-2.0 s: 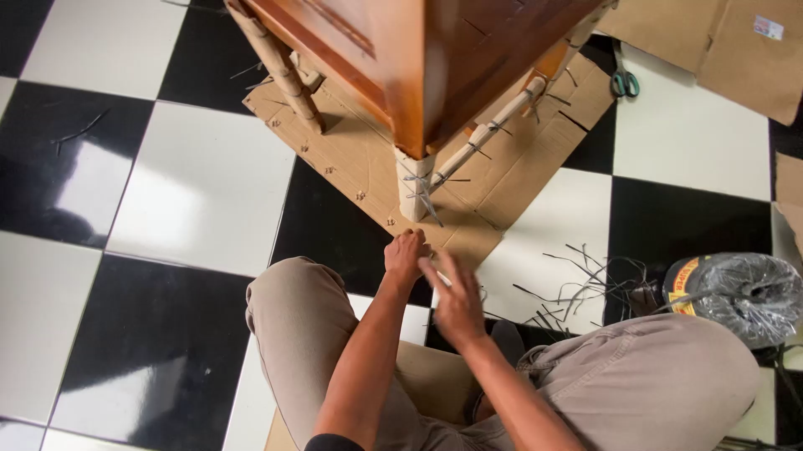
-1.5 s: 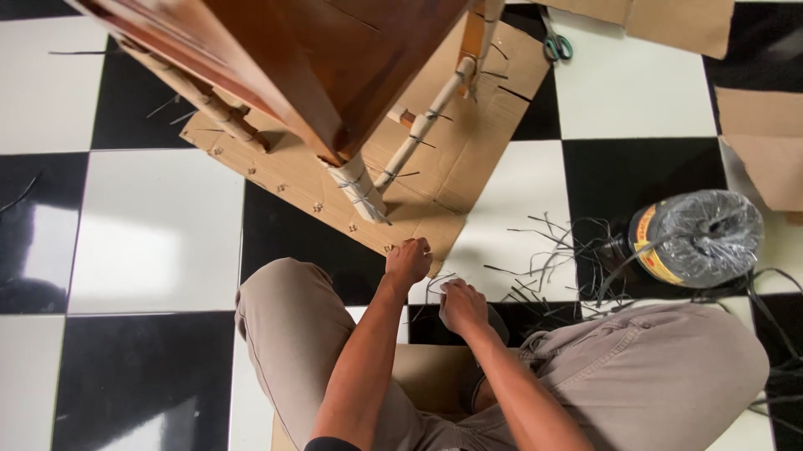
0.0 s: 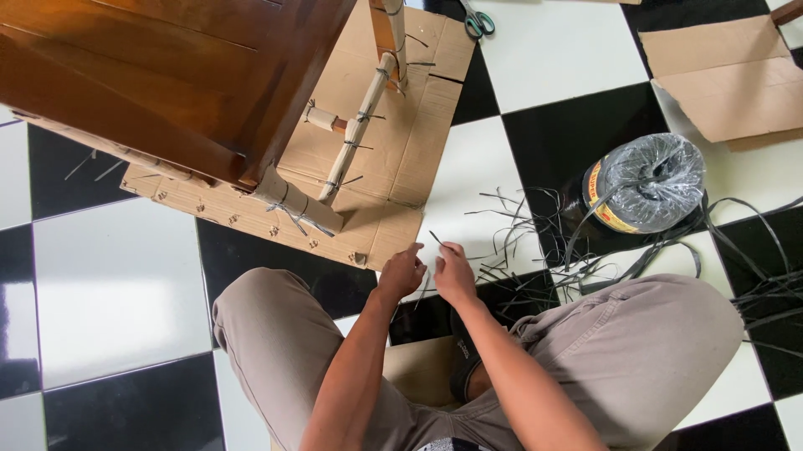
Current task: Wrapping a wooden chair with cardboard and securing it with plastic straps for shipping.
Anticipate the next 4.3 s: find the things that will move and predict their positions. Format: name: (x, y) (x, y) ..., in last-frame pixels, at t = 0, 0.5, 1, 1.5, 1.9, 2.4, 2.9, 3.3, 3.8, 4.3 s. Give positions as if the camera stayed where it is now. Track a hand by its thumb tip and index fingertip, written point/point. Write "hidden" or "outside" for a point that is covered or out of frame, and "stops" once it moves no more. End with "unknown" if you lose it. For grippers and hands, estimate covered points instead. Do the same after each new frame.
short dark plastic strap: (440, 244) (384, 236) (363, 245) (358, 225) (330, 181) (314, 203) (321, 201) (323, 215) (332, 223) (334, 223)
left hand: (422, 268)/(422, 249) (394, 235)/(404, 252) (342, 234)/(357, 234) (285, 241)/(298, 231) (300, 196)/(299, 178) (304, 213)/(303, 199) (309, 218)/(306, 217) (315, 216)/(313, 214) (330, 217)/(328, 219) (340, 219)/(336, 222)
right hand: (439, 258)/(442, 250) (396, 241)/(398, 230) (382, 250)/(384, 257) (411, 212)/(415, 219) (358, 159)/(362, 165) (344, 180)/(341, 179) (345, 189)/(346, 192) (338, 217)/(341, 223) (346, 236)/(343, 238) (350, 250)/(346, 249)

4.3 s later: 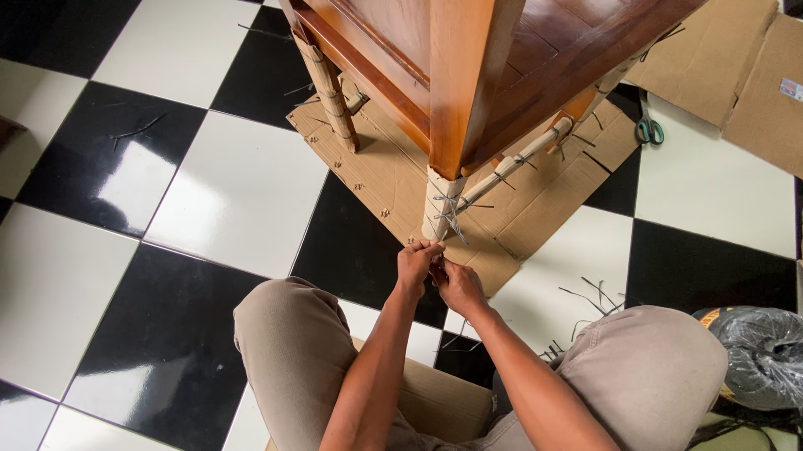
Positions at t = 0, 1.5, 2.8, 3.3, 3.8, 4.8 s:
left hand: (445, 245)/(440, 246) (441, 247)/(439, 246) (427, 241)/(434, 241) (437, 243)/(442, 243) (433, 258)/(432, 253) (417, 235)/(416, 237)
right hand: (440, 274)/(436, 272) (453, 267)/(447, 260) (443, 252)/(442, 255) (446, 250)/(439, 253) (440, 252)/(438, 253) (449, 259)/(437, 254)

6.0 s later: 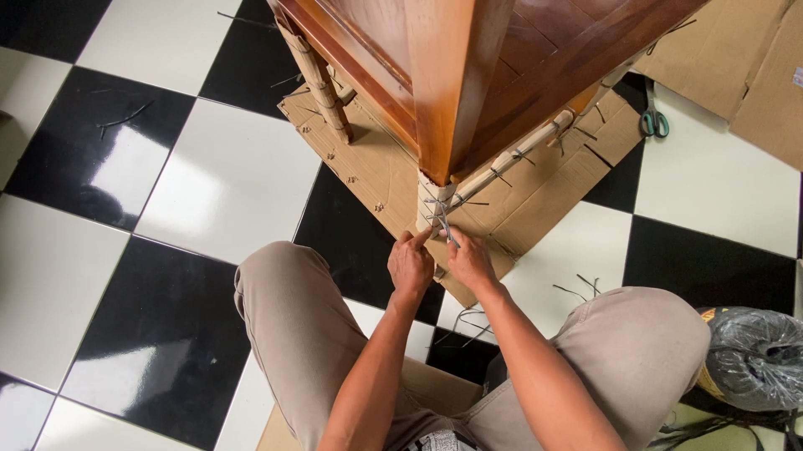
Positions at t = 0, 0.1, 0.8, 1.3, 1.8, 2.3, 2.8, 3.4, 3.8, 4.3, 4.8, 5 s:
short dark plastic strap: (435, 228) (436, 225) (421, 231) (439, 230) (449, 226) (448, 222) (445, 220) (447, 217) (448, 214) (446, 215) stops
left hand: (418, 246)/(433, 230) (415, 242)/(431, 231) (400, 240)/(413, 237) (443, 233)/(439, 228) (449, 239)/(447, 234) (443, 241)/(446, 232) (443, 227)/(442, 229) (445, 225)/(445, 226) (443, 225)/(446, 228) (442, 222)/(445, 227) (438, 228)/(440, 224) (439, 228)/(439, 224)
right hand: (454, 244)/(443, 234) (453, 243)/(441, 233) (448, 247)/(439, 237) (439, 245)/(435, 248) (455, 227)/(456, 227) (451, 225)/(451, 224) (451, 226)/(449, 223) (450, 227)/(448, 225) (452, 225)/(453, 221) (450, 227)/(446, 220) (448, 229)/(442, 226) (447, 231)/(441, 227)

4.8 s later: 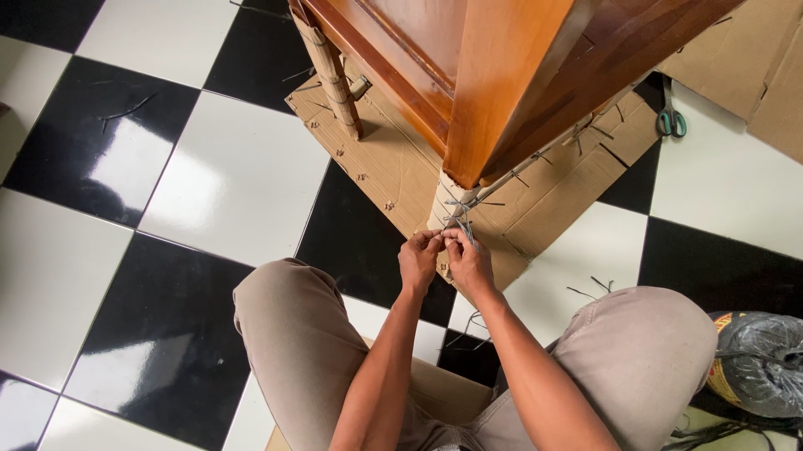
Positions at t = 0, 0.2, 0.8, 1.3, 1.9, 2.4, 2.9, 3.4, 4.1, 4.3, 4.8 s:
short dark plastic strap: (442, 229) (441, 229) (428, 228) (439, 251) stops
thin dark plastic strap: hidden hidden hidden hidden hidden hidden hidden (594, 343) (543, 318) (485, 310) (466, 291)
left hand: (438, 239)/(439, 234) (438, 238)/(438, 234) (411, 226)/(414, 224) (419, 256)/(423, 260) (518, 343)/(517, 345) (526, 356)/(523, 353) (521, 355)/(519, 354) (516, 348)/(514, 348) (499, 320)/(492, 322) (482, 298)/(478, 296) (463, 298)/(463, 290)
right hand: (448, 241)/(442, 237) (446, 243)/(441, 239) (442, 247)/(443, 243) (439, 295)/(440, 296) (492, 378)/(493, 381) (519, 382)/(518, 384) (518, 380)/(518, 371) (589, 357)/(596, 346) (546, 320)/(538, 313) (494, 315)/(495, 323) (472, 294)/(470, 290)

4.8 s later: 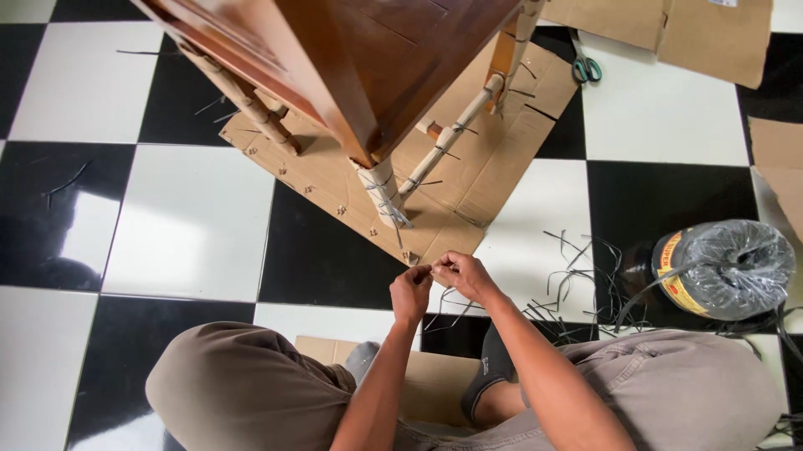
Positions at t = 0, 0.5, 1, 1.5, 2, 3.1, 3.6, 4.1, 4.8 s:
thin dark plastic strap: (432, 269) (397, 252) (394, 250) (396, 241) (402, 221) (397, 180) (395, 181) (400, 182) (402, 190)
left hand: (430, 277)/(429, 269) (377, 256)/(376, 256) (365, 242)/(366, 247) (393, 238)/(394, 244) (367, 206)/(371, 214) (379, 184)/(391, 164) (380, 182)/(378, 184) (394, 180)/(393, 184) (405, 193)/(402, 194)
right hand: (436, 270)/(435, 268) (420, 254)/(421, 254) (423, 257)/(424, 259) (400, 251)/(400, 240) (432, 232)/(439, 234) (419, 178)/(421, 176) (419, 182)/(422, 182) (405, 188)/(406, 194) (407, 196)/(403, 202)

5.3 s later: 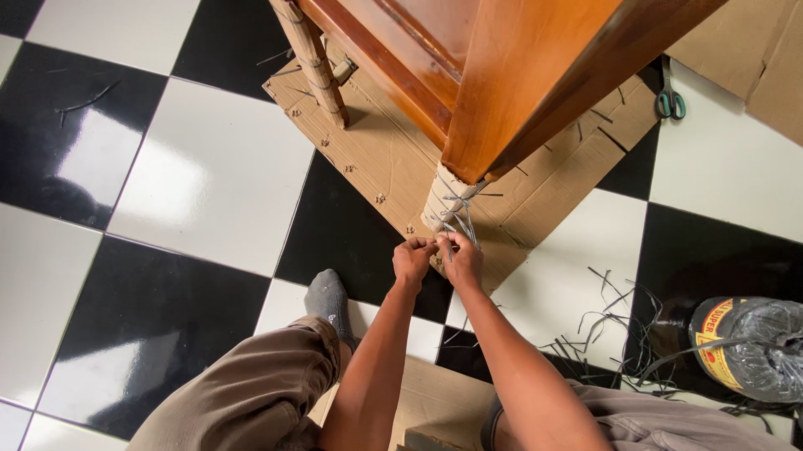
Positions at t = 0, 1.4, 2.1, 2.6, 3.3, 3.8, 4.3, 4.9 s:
thin dark plastic strap: (435, 238) (438, 236) (439, 236) (439, 236) (430, 228) (427, 224) (427, 228) (427, 236)
left hand: (436, 246)/(433, 245) (435, 237)/(434, 243) (436, 238)/(436, 236) (438, 247)/(436, 237) (418, 232)/(420, 231) (416, 235)/(420, 235) (411, 234)/(415, 236) (430, 238)/(429, 239)
right hand: (439, 238)/(441, 237) (445, 242)/(443, 242) (443, 239)/(443, 237) (447, 245)/(440, 240) (448, 236)/(452, 234) (447, 229)/(444, 226) (449, 233)/(447, 232) (430, 247)/(431, 252)

